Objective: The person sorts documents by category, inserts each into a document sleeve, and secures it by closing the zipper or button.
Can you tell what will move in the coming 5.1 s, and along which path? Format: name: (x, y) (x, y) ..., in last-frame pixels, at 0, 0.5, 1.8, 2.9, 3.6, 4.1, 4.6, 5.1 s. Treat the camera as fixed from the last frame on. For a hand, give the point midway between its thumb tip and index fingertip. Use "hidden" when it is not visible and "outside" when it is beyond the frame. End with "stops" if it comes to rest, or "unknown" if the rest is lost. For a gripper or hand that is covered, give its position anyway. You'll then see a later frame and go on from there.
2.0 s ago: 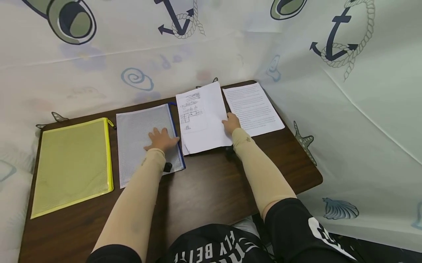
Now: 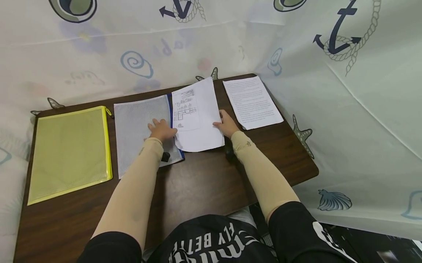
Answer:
white document with a diagram: (197, 115) (195, 115) (196, 122) (186, 126) (179, 127) (176, 126) stops
right hand: (210, 118) (208, 116) (208, 127) (202, 130) (198, 130) (195, 130) stops

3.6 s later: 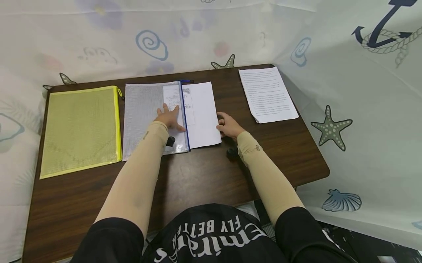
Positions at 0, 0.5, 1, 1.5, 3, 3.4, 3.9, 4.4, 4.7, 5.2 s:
white document with a diagram: (192, 115) (189, 115) (188, 115) (187, 115) (184, 114) (184, 115) (183, 115) stops
clear sleeve with blue zipper: (156, 119) (156, 119) (156, 119) (157, 120) (161, 120) (161, 120) (160, 120) (164, 120) stops
right hand: (211, 120) (209, 120) (207, 119) (206, 119) (203, 119) (204, 119) (203, 119) (201, 119) stops

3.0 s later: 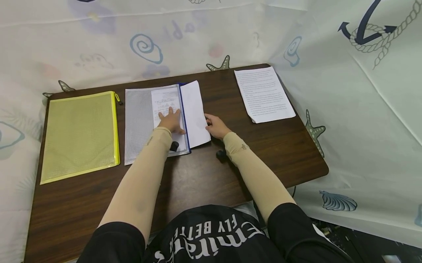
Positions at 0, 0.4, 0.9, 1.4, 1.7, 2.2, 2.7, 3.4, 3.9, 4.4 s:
white document with a diagram: (179, 116) (179, 116) (178, 117) (175, 118) (176, 117) (175, 117) (175, 118) (171, 120) stops
left hand: (177, 121) (171, 122) (165, 121) (168, 120) (169, 117) (174, 119) (174, 120) (175, 118) (175, 118) (180, 123)
right hand: (199, 121) (199, 121) (198, 121) (197, 121) (197, 121) (194, 122) (194, 123) (191, 121) (190, 121) (187, 121)

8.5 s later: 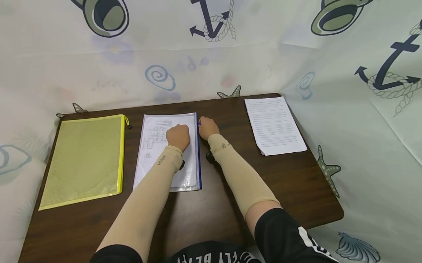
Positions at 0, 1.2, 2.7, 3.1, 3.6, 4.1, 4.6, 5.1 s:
clear sleeve with blue zipper: (168, 151) (171, 162) (171, 164) stops
left hand: (180, 135) (185, 119) (185, 120) (189, 120) stops
right hand: (194, 124) (193, 132) (194, 148) (195, 149) (195, 155) (197, 156) (198, 159) (199, 165)

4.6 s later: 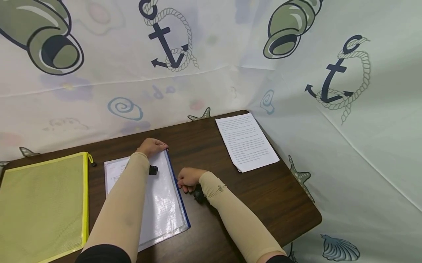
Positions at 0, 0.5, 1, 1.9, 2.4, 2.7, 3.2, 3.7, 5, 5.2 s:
right hand: (175, 186) (177, 192) (177, 192) (180, 199) (183, 206) (183, 206) (185, 210) (185, 211) (191, 223) (195, 229)

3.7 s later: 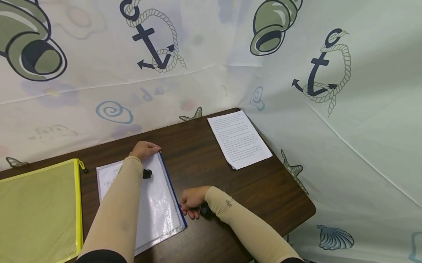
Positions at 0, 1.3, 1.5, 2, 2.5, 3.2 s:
left hand: (155, 149) (155, 149) (155, 149) (155, 149) (155, 149) (147, 142)
right hand: (180, 212) (186, 223) (190, 229) (191, 231) (183, 221) (160, 222)

